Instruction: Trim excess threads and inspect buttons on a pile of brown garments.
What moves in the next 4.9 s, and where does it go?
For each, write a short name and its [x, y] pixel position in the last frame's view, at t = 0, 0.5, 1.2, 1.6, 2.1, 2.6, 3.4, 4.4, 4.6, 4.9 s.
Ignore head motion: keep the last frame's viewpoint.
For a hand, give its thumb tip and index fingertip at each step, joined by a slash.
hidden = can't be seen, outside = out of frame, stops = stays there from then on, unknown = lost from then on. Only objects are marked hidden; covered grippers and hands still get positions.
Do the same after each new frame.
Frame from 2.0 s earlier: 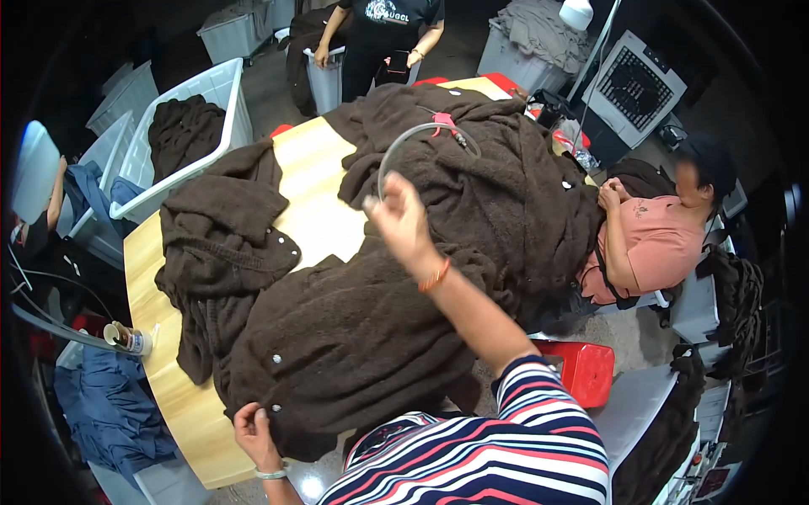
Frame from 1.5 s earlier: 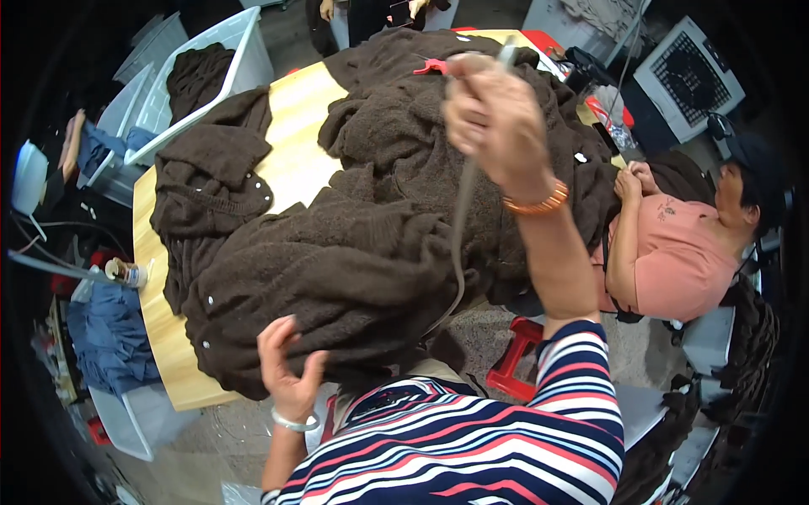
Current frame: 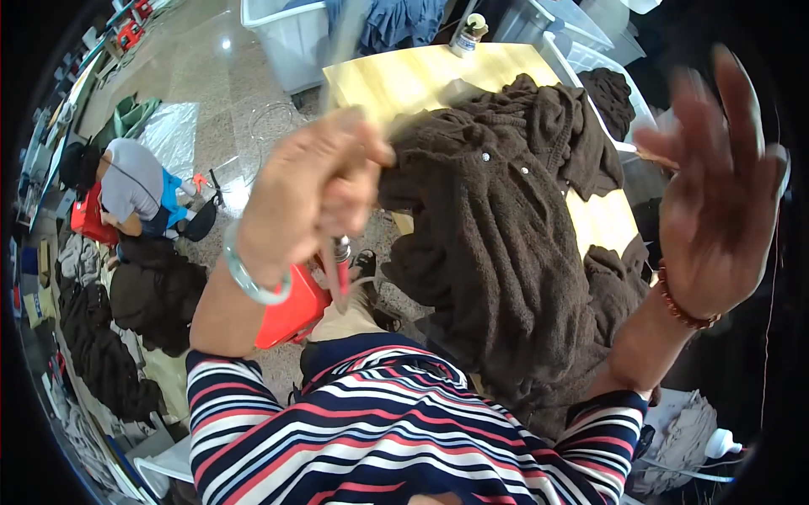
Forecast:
clear air hose with red nozzle: [339, 189] [222, 206] [339, 210] hidden hidden hidden hidden hidden hidden hidden
brown buttoned cardigan: [499, 259] [458, 217] [502, 246] [463, 257] [483, 202] [502, 232] [514, 218] [510, 224] stops
left hand: [339, 109]/[377, 157] [217, 195]/[231, 196] [340, 201]/[349, 197] [337, 207]/[345, 208] [357, 138]/[357, 136] [434, 170]/[440, 157] [447, 186]/[474, 174] [464, 173]/[466, 166] [455, 169]/[458, 161] [461, 177]/[460, 178]
right hand: [727, 171]/[664, 99] [531, 177]/[525, 174] [560, 212]/[560, 209] [536, 257]/[533, 255] [500, 197]/[503, 189] [505, 249]/[516, 239] [463, 183]/[471, 175] [450, 185]/[455, 181] [450, 182]/[455, 178] [454, 182]/[463, 177]

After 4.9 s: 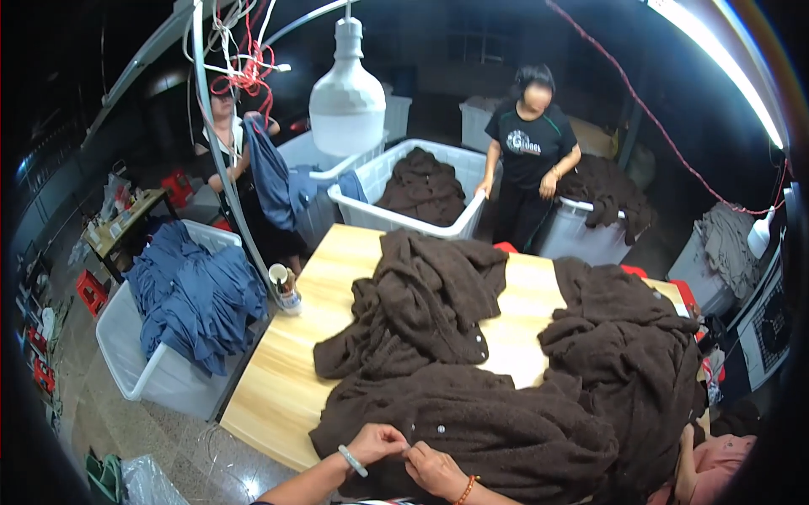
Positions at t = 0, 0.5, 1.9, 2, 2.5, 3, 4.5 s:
left hand: [404, 445]/[403, 443] [402, 443]/[407, 445] [391, 461]/[396, 461] [391, 466]/[395, 463] [410, 468]/[413, 447] [393, 452]/[404, 441] [416, 463]/[419, 460]
right hand: [405, 464]/[406, 455] [407, 458]/[406, 443] [411, 471]/[408, 467] [409, 470]/[411, 469] [435, 469]/[435, 464] stops

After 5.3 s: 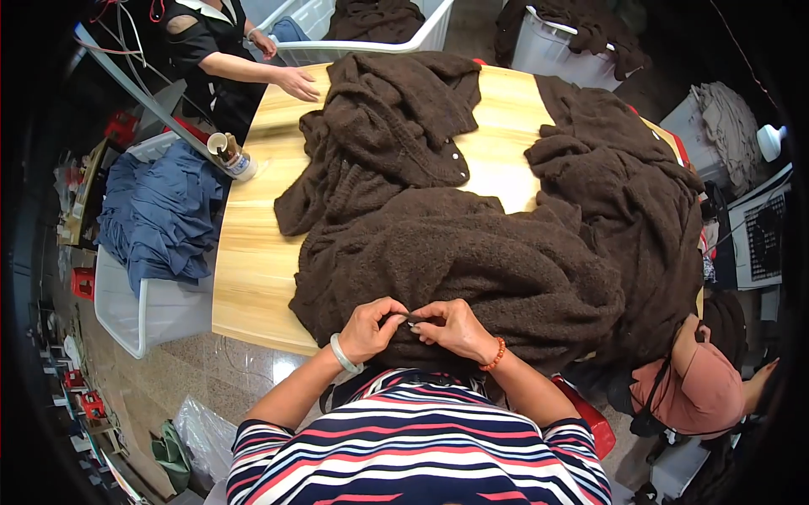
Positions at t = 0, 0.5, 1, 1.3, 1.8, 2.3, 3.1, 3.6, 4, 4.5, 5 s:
brown buttoned cardigan: [461, 271] [461, 273] [462, 271] [460, 270] [459, 270] [453, 272] [471, 275] [477, 270] [472, 268] [489, 275] [489, 268]
left hand: [400, 318]/[403, 315] [400, 320]/[403, 317] [402, 320]/[406, 317] [404, 323]/[409, 320] [406, 326]/[411, 323] [412, 327]/[416, 319] [427, 348]/[432, 334] [414, 319]/[419, 309] [412, 286]/[412, 280] [419, 308]/[423, 311] [426, 323]/[431, 306]
right hand: [415, 328]/[413, 321] [417, 328]/[411, 320] [420, 328]/[414, 322] [422, 332]/[417, 327] [426, 336]/[420, 326] [422, 324]/[427, 326] [445, 343]/[442, 331] [439, 335]/[439, 324] [437, 334]/[436, 321] [433, 326]/[434, 314] [435, 320]/[435, 305]

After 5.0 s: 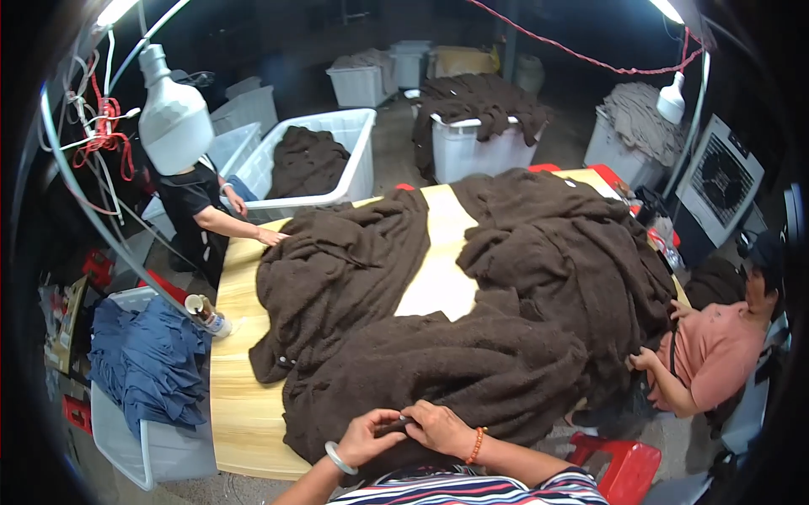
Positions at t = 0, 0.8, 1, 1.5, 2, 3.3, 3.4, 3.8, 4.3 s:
brown buttoned cardigan: [442, 372] [436, 373] [431, 383] [435, 385] [419, 384] [519, 344] [466, 352] [447, 401] [317, 234]
left hand: [400, 430]/[402, 416] [399, 428]/[401, 423] [404, 433]/[407, 427] [397, 436]/[402, 434] [406, 435]/[411, 432] [512, 402]/[516, 368] [447, 361]/[461, 344] [399, 397]/[411, 393] [349, 434]/[334, 417]
right hand: [408, 426]/[405, 414] [418, 428]/[409, 423] [424, 434]/[416, 428] [424, 436]/[416, 432] [415, 430]/[417, 431] [543, 298]/[580, 239] [510, 423]/[519, 287] [477, 429]/[459, 410] [328, 82]/[350, 45]

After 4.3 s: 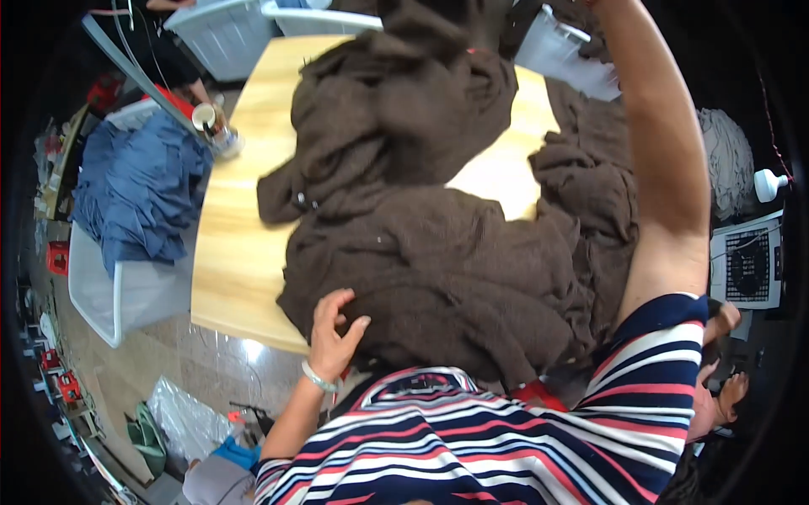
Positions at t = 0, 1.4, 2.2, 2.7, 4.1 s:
brown buttoned cardigan: [417, 63] [429, 107] stops
brown buttoned cardigan: [430, 284] [484, 279] [512, 294] [484, 281] [484, 311]
left hand: [371, 317]/[360, 290] [401, 220]/[387, 185] [376, 303]/[397, 268] [408, 279]/[411, 224] [344, 314]/[338, 308]

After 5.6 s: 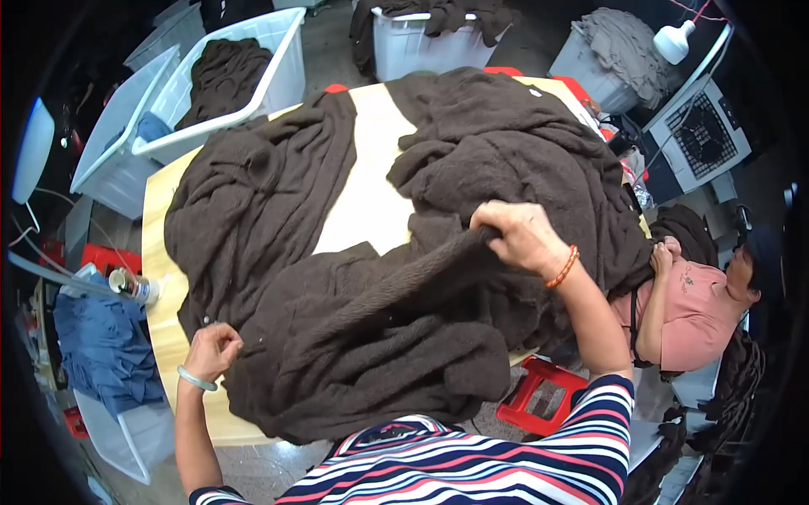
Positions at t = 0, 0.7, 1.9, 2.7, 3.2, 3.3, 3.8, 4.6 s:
brown buttoned cardigan: [386, 322] [400, 308] [357, 330] [346, 324] [366, 323] [359, 318] [307, 351] [359, 330]
left hand: [243, 343]/[239, 343] [289, 358]/[287, 348] [262, 329]/[255, 321] [382, 383]/[350, 350] [380, 351]/[369, 322] [375, 346]/[367, 322] [179, 338]/[174, 324] [311, 386]/[305, 371]
right hand: [493, 235]/[482, 224] [493, 200]/[483, 179] [441, 291]/[434, 268] [440, 269]/[434, 262] [412, 323]/[405, 309] [394, 309]/[376, 294] [366, 282]/[348, 270] [517, 279]/[514, 266]

